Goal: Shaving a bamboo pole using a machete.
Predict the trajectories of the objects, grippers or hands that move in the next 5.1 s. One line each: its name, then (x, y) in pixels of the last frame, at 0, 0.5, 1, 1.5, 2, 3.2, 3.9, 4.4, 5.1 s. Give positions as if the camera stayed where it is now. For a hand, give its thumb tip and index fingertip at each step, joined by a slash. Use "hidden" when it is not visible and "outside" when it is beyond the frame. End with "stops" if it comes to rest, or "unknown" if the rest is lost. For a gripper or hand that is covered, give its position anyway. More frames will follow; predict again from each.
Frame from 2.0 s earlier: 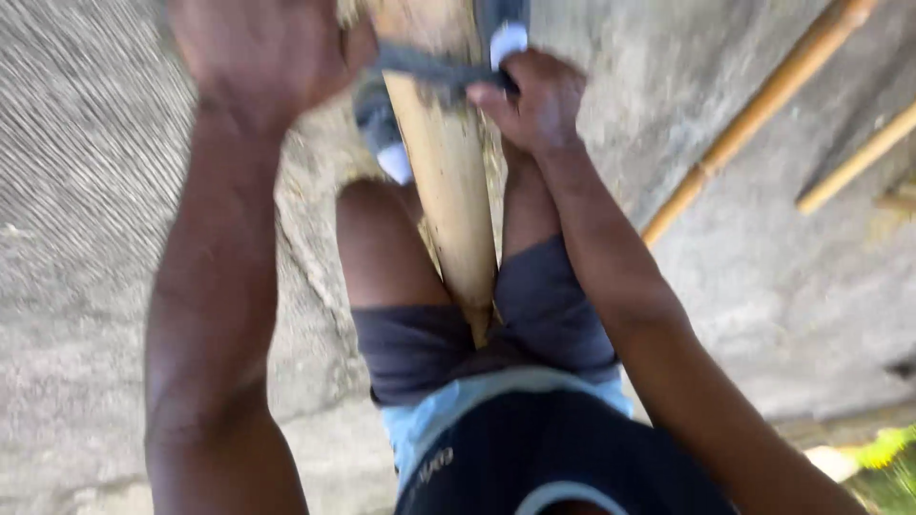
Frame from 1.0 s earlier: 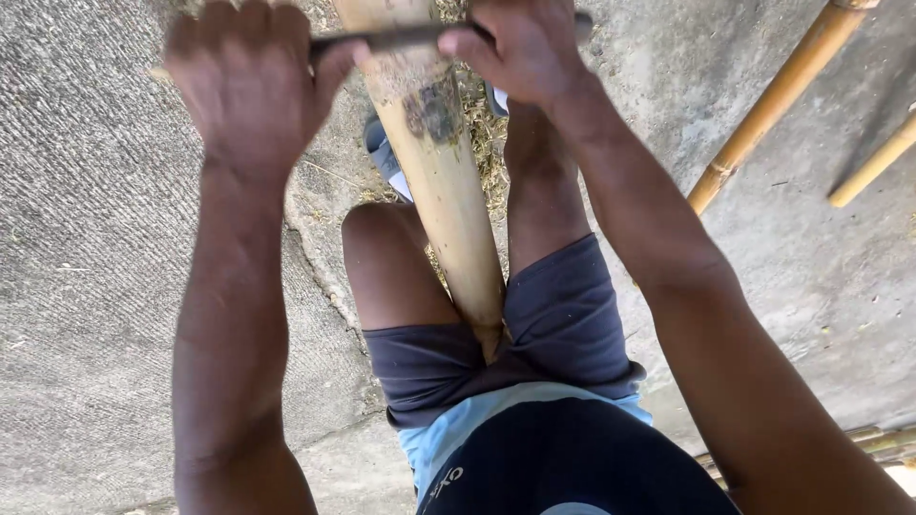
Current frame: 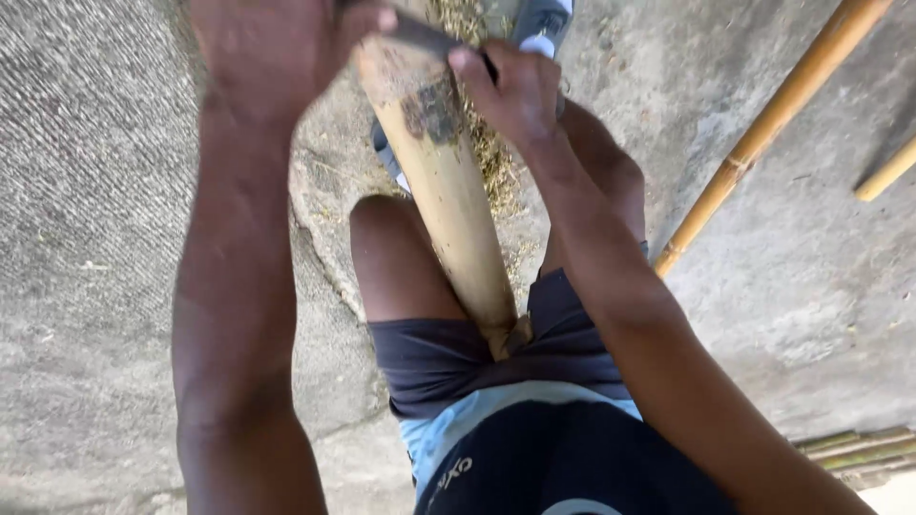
machete: (415, 33) (413, 41) (407, 44) (400, 63) (392, 61) outside (418, 67) (414, 46) (424, 46)
right hand: (455, 54)/(482, 71) (448, 70)/(476, 93) (447, 68)/(474, 87) (447, 65)/(480, 83) (445, 60)/(487, 74) (448, 52)/(472, 74) (451, 74)/(468, 95) (452, 60)/(466, 85) (452, 69)/(463, 96)

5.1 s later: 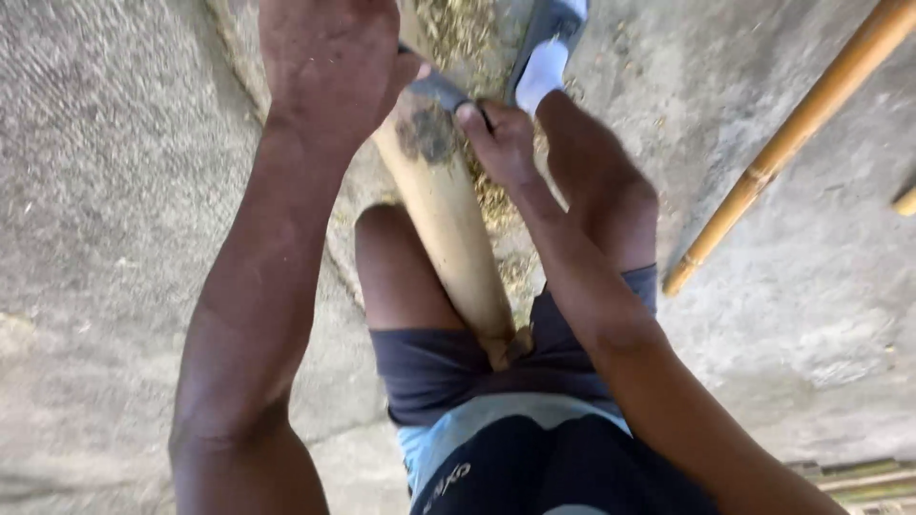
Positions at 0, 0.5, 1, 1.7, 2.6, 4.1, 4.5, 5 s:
machete: (432, 84) (424, 117) (415, 74) (405, 94) (419, 126) (423, 133) stops
left hand: (417, 57)/(369, 26) (409, 84)/(353, 62) unknown
right hand: (459, 104)/(470, 128) (457, 118)/(473, 134) (453, 104)/(486, 122) (451, 103)/(503, 105) (478, 114)/(504, 121) (492, 110)/(496, 101) (496, 117)/(492, 106) (489, 138)/(491, 135)

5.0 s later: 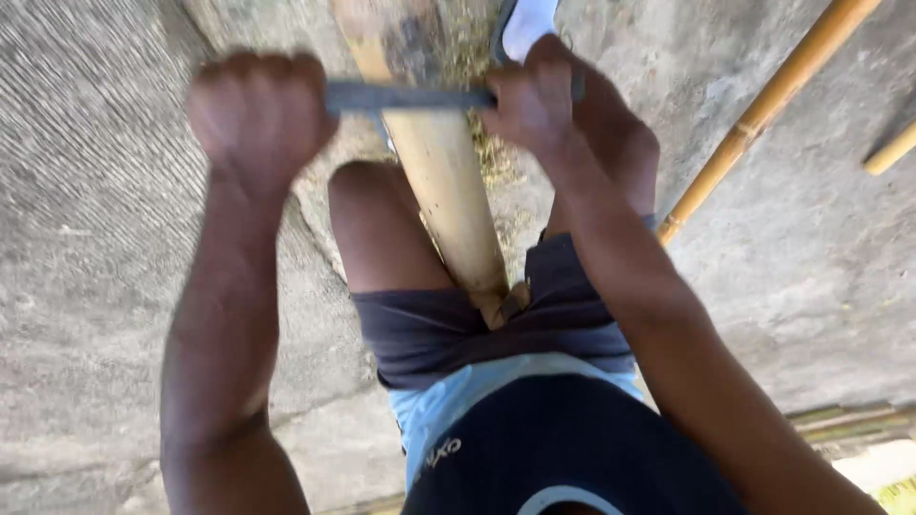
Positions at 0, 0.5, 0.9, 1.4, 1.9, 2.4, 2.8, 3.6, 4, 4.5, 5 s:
machete: (405, 97) (409, 109) (405, 97) (417, 100) (422, 108) (423, 114) (420, 109) (417, 86) (442, 47) (474, 56) (449, 21)
left hand: (300, 79)/(289, 116) (316, 78)/(293, 106) (319, 76)/(297, 110) (328, 95)/(308, 128) (347, 114)/(329, 132) (337, 117)/(326, 133) (337, 109)/(328, 119) (347, 104)/(327, 107) (413, 122)/(384, 61) (497, 186)/(406, 161) (472, 198)/(400, 162)
right hand: (477, 99)/(479, 95) (478, 112)/(479, 105) (467, 114)/(470, 105) (472, 106)/(469, 102) (469, 113)/(465, 112) (468, 111)/(461, 102) (465, 104)/(456, 95) (472, 93)/(465, 79) (486, 82)/(498, 84) (443, 82)/(470, 63) (435, 88)/(445, 94)

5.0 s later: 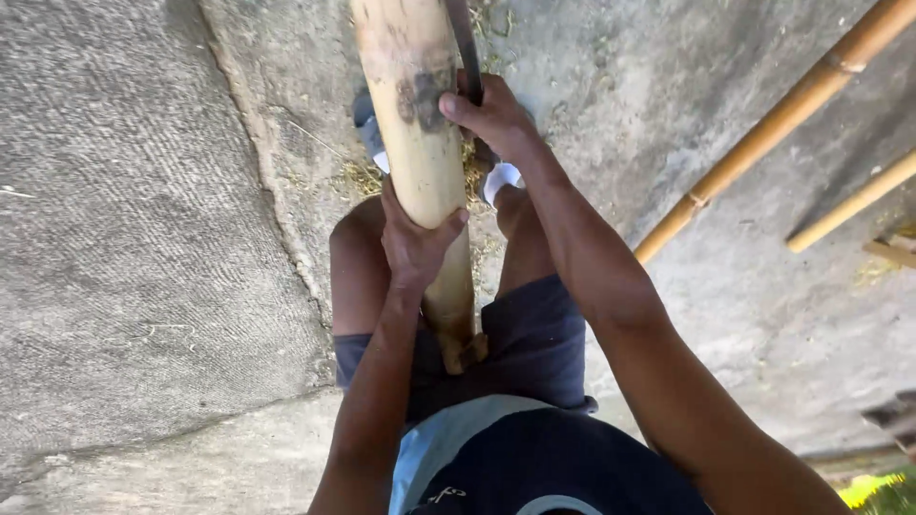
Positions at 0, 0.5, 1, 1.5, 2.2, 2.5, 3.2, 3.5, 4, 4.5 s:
machete: (464, 40) (482, 48) (449, 43) (431, 106) (432, 111) (434, 82) (445, 94) (444, 78) (448, 104) (450, 115)
thick pale bamboo pole: (424, 143) (431, 129) (426, 129) (443, 126) stops
left hand: (464, 210)/(396, 165) (446, 212)/(434, 154) (451, 203)/(443, 156) (363, 95)/(344, 87) (353, 79)/(333, 109) (345, 63)/(332, 82) (370, 87)/(345, 114) (352, 80)/(340, 96) (378, 79)/(343, 109) (378, 102)/(349, 119)
right hand: (443, 100)/(447, 108) (446, 112)/(463, 86) (474, 105)/(488, 88) (461, 131)/(509, 120) (464, 127)/(515, 116) (467, 112)/(517, 96) (480, 128)/(529, 114) (476, 112)/(528, 99) (474, 125)/(528, 113) (471, 125)/(525, 114)

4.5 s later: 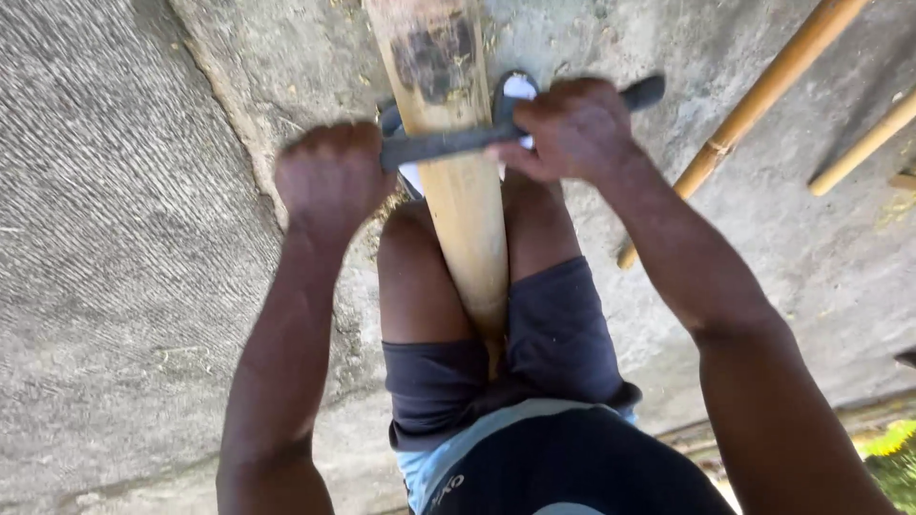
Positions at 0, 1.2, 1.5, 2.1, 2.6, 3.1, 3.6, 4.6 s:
machete: (461, 140) (457, 174) (458, 160) (462, 146) (446, 135) (449, 118) (441, 119) hidden
left hand: (385, 135)/(358, 158) (378, 173)/(366, 184) (368, 155)/(358, 172) (380, 133)/(367, 166) (360, 117)/(351, 147) (370, 119)/(352, 133) (367, 93)/(345, 117) (392, 45)/(320, 64)
right hand: (484, 149)/(540, 129) (487, 182)/(540, 164) (482, 172)/(535, 153) (493, 163)/(528, 150) (483, 149)/(521, 135) (482, 153)/(513, 136) (479, 137)/(512, 125) (454, 61)/(480, 65)

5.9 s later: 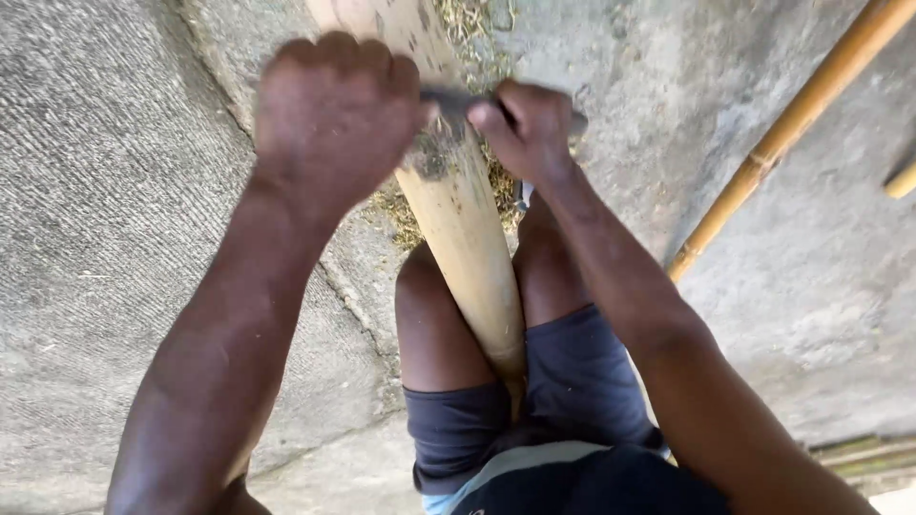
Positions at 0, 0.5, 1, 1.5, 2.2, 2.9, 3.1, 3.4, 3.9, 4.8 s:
machete: (447, 102) (445, 114) (441, 88) (433, 114) (425, 79) (426, 76) (426, 109) (412, 62) (412, 77) (435, 134)
left hand: (413, 91)/(357, 87) (411, 99)/(372, 88) (375, 107)/(358, 121) (400, 107)/(339, 96) (396, 90)/(344, 99) (398, 95)/(341, 115) (390, 111)/(334, 122) (376, 111)/(330, 127) (377, 108)/(334, 118) (401, 122)/(345, 135)
right hand: (475, 102)/(498, 119) (473, 108)/(495, 125) (466, 99)/(493, 115) (463, 105)/(510, 111) (455, 98)/(494, 109) (458, 104)/(501, 117) (456, 101)/(507, 112) (445, 98)/(492, 99) (450, 103)/(488, 110) (459, 113)/(508, 124)

